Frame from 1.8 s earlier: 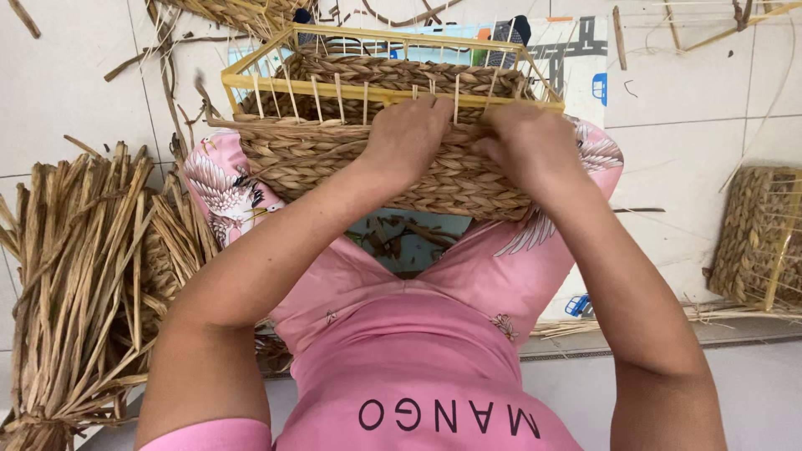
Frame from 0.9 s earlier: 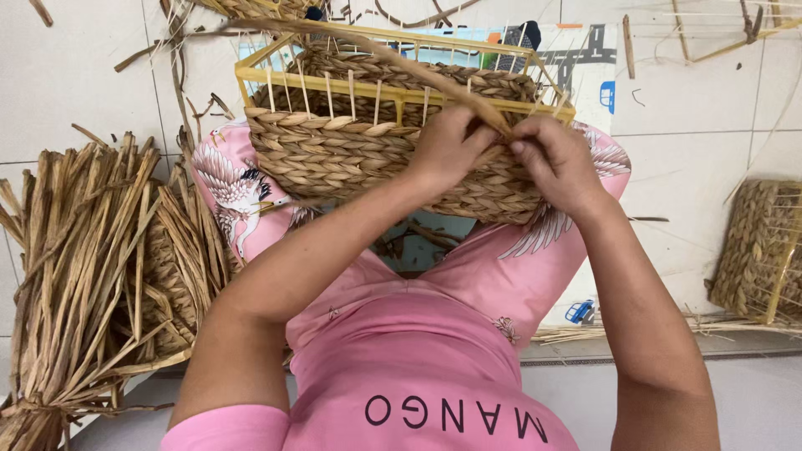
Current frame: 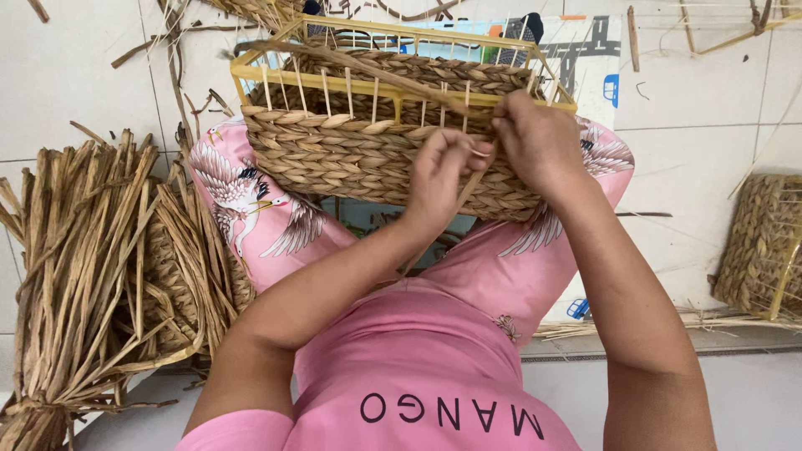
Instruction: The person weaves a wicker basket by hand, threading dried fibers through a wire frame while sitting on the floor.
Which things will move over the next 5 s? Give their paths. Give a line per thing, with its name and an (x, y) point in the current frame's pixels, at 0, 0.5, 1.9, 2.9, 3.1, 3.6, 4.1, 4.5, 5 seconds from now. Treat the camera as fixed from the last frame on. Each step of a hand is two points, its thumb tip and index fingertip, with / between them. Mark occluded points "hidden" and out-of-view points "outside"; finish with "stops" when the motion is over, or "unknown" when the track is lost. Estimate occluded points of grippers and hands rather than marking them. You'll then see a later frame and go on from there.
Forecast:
long dried fiber strand: (454, 210) (446, 210) (452, 177) (406, 203) (389, 229) (327, 150) (288, 96) (337, 61) (401, 213)
long dried fiber strand: (363, 69) (329, 57) (360, 53) hidden hidden hidden hidden (399, 219) (293, 120)
left hand: (465, 137)/(476, 140) (443, 131)/(446, 133) (427, 222)/(439, 183) (471, 138)/(460, 136) (448, 141)/(444, 133) (443, 153)/(433, 135) (421, 124)/(410, 104) (447, 116)/(443, 120) (415, 119)/(412, 113)
right hand: (497, 120)/(505, 116) (496, 108)/(495, 103) (472, 121)/(478, 116) (485, 115)/(494, 107) (470, 122)/(468, 121) (475, 102)/(469, 98) (445, 126)/(453, 116) (461, 133)/(465, 124) (449, 113)/(446, 104)

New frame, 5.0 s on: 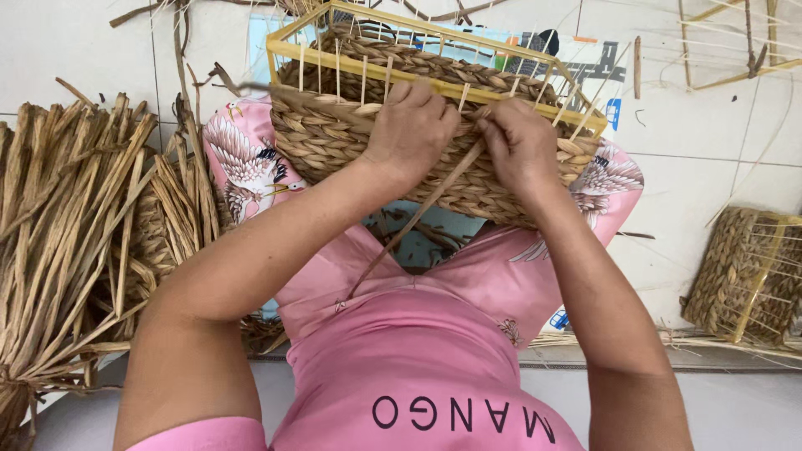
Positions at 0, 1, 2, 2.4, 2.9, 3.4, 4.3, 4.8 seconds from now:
woven basket with yellow wire frame: (429, 119) (435, 123) (432, 122) (427, 125) (417, 122) (411, 126) (437, 122) (435, 121)
long dried fiber strand: (420, 213) (315, 133) (450, 150) (372, 208) (357, 210) (347, 214) (440, 153) (454, 153)
long dried fiber strand: (320, 104) (426, 62) (257, 144) (411, 160) (362, 122) (352, 125) hidden hidden
flat tan dried fiber strand: hidden hidden (152, 211) (152, 211) (170, 197) (143, 165) (255, 149) (279, 155)
left hand: (444, 122)/(442, 115) (430, 142)/(433, 127) (428, 147)/(424, 136) (306, 253)/(311, 241) (222, 215)/(203, 214) (188, 169)/(200, 160) (432, 131)/(444, 118) (445, 123)/(447, 119)
right hand: (482, 121)/(481, 111) (463, 113)/(473, 112) (465, 107)/(469, 109) (464, 115)/(464, 118) (480, 111)/(491, 98) (451, 104)/(456, 102) (483, 118)/(487, 97) (464, 150)/(468, 149)

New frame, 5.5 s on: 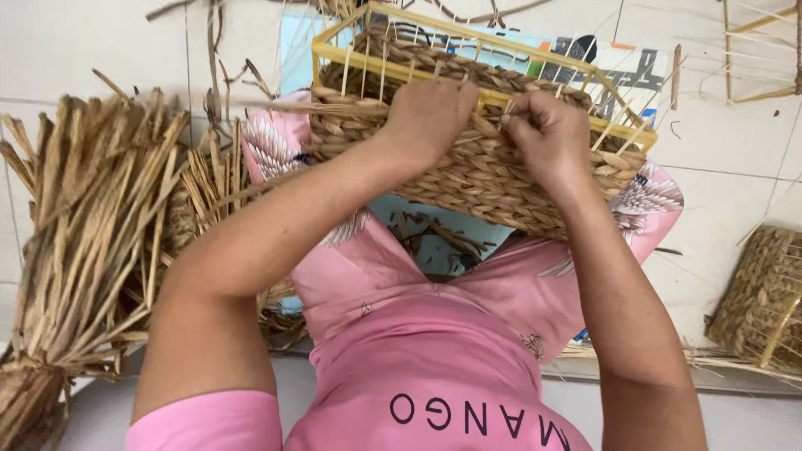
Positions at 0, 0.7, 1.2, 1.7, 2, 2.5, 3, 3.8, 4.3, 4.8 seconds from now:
woven basket with yellow wire frame: (476, 125) (481, 118) (484, 103) (484, 116) (487, 107) (482, 110) (485, 105) (491, 107) stops
long dried fiber strand: (282, 179) (297, 180) (348, 160) (392, 143) (394, 147) (385, 150) (396, 136) (378, 149) (384, 144) (455, 160)
long dried fiber strand: hidden (481, 30) (596, 35) (480, 85) (456, 58) (455, 155) hidden hidden (375, 11) (415, 50)
flat tan dried fiber strand: (320, 109) hidden hidden (433, 112) (443, 99) (434, 104) (438, 98) (426, 110) (415, 109) (463, 141)
left hand: (446, 121)/(455, 99) (485, 109)/(484, 97) (488, 96)/(486, 93) (468, 73)/(491, 86) (461, 96)/(437, 98) (470, 88)/(468, 95) (382, 10)/outside (458, 25)/outside (514, 30)/(470, 85) (442, 177)/(436, 165)
right hand: (507, 118)/(509, 118) (491, 113)/(502, 101) (491, 116)/(505, 116) (484, 97)/(490, 111) (487, 114)/(495, 97) (494, 107)/(501, 97) (496, 110)/(500, 94) (497, 117)/(488, 97) (469, 84)/(464, 73) (461, 122)/(484, 120)

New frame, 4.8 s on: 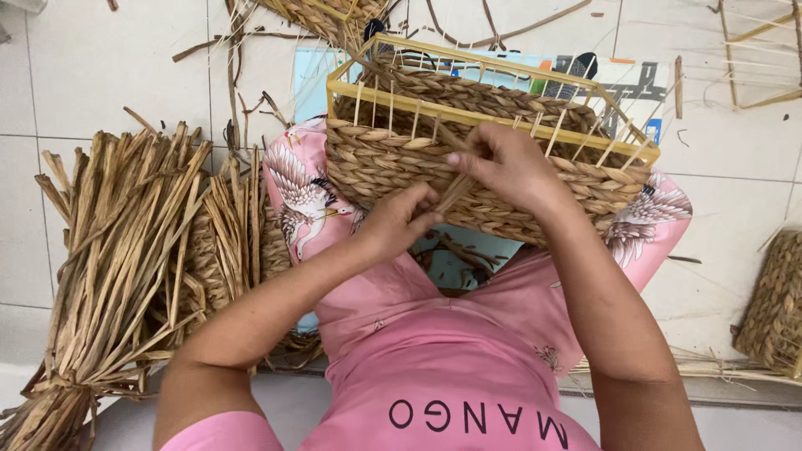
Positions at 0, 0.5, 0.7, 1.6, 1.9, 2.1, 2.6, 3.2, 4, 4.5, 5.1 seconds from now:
woven basket with yellow wire frame: (486, 144) (484, 148) (488, 151) (515, 158) (504, 154) (503, 157) (495, 160) (489, 165) stops
long dried fiber strand: (451, 198) (468, 182) (444, 204) (457, 229) (452, 217) (469, 208) (316, 190) (373, 129) (423, 257) (425, 257) (304, 203)
long dried fiber strand: (407, 100) (430, 150) (437, 211) (424, 171) (399, 173) (380, 181) hidden hidden hidden hidden hidden
flat tan dried fiber strand: (445, 194) (458, 178) (451, 185) (451, 210) (438, 201) (461, 192) (328, 182) (346, 197) (370, 78) (375, 176) (325, 132)
left hand: (440, 215)/(434, 203) (440, 205)/(440, 193) (451, 202)/(454, 170) (375, 180)/(372, 154) (371, 197)/(354, 171) (441, 214)/(432, 201) (444, 156)/(438, 150) (470, 194)/(474, 180) (456, 156)/(458, 146) (313, 209)/(309, 205) (435, 141)/(435, 131)
right hand: (454, 163)/(477, 160) (423, 265)/(414, 220) (388, 285)/(368, 272) (527, 132)/(526, 125) (518, 135)/(518, 131) (516, 143)/(518, 141) (512, 148)/(511, 143) (489, 162)/(492, 152) (480, 155)/(478, 144) (483, 144)/(483, 143) (484, 142)/(485, 142)

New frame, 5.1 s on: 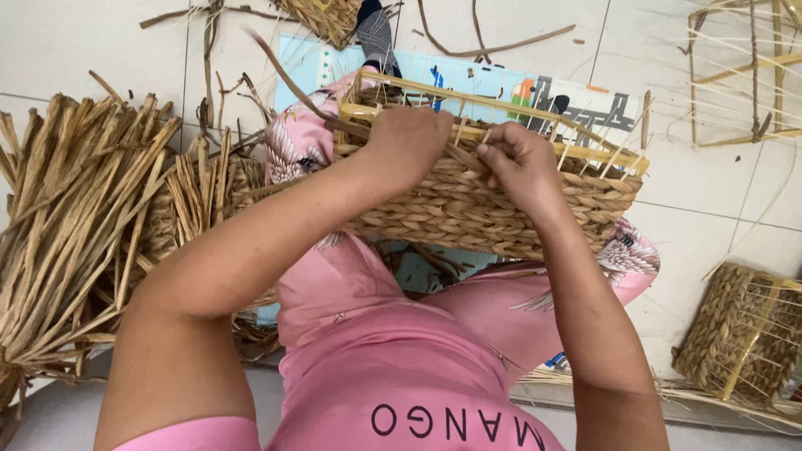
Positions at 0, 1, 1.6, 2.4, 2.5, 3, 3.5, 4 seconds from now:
woven basket with yellow wire frame: (482, 169) (492, 158) (497, 166) (500, 159) stops
long dried fiber strand: (288, 185) (369, 95) (327, 125) (324, 117) (325, 123) (302, 71) (278, 128) (404, 86)
flat tan dried fiber strand: (320, 113) (299, 202) (309, 169) (410, 73) (409, 73) (421, 177) (370, 157) (306, 132)
left hand: (432, 138)/(433, 128) (442, 145)/(441, 140) (425, 135)/(427, 122) (447, 133)/(448, 121) (453, 139)/(455, 131) (402, 139)/(403, 132) (395, 132)/(400, 124) (417, 162)/(422, 149)
right hand: (482, 146)/(483, 146) (470, 148)/(467, 138) (471, 134)/(472, 134) (461, 145)/(468, 137) (461, 145)/(464, 137) (444, 133)/(444, 130) (452, 130)/(452, 128) (434, 135)/(440, 128)

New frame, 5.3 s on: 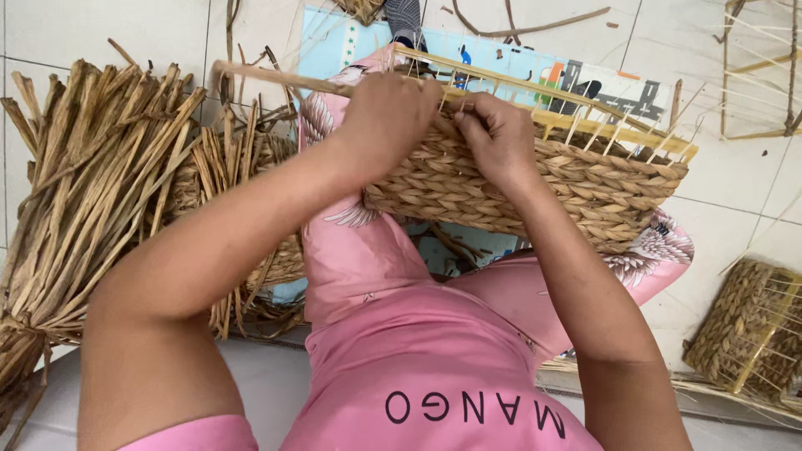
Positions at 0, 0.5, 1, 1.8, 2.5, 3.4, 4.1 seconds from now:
woven basket with yellow wire frame: (524, 153) (531, 156) (529, 156) (526, 158) (520, 157) (488, 172) (469, 162)
long dried fiber strand: hidden hidden (424, 170) (288, 131) (350, 51) (381, 132) (334, 144)
flat tan dried fiber strand: (288, 79) (309, 51) (283, 86) (279, 140) (275, 185) (372, 191) (365, 194)
left hand: (416, 107)/(416, 97) (418, 126)/(419, 117) (426, 139)/(426, 135) (405, 135)/(411, 123) (407, 125)/(405, 119) (363, 129)/(357, 127) (247, 201)/(247, 198)
right hand: (461, 118)/(456, 109) (432, 120)/(440, 116) (439, 124)/(443, 109) (441, 116)/(435, 110) (424, 124)/(431, 116) (437, 107)/(433, 103) (462, 107)/(469, 99)

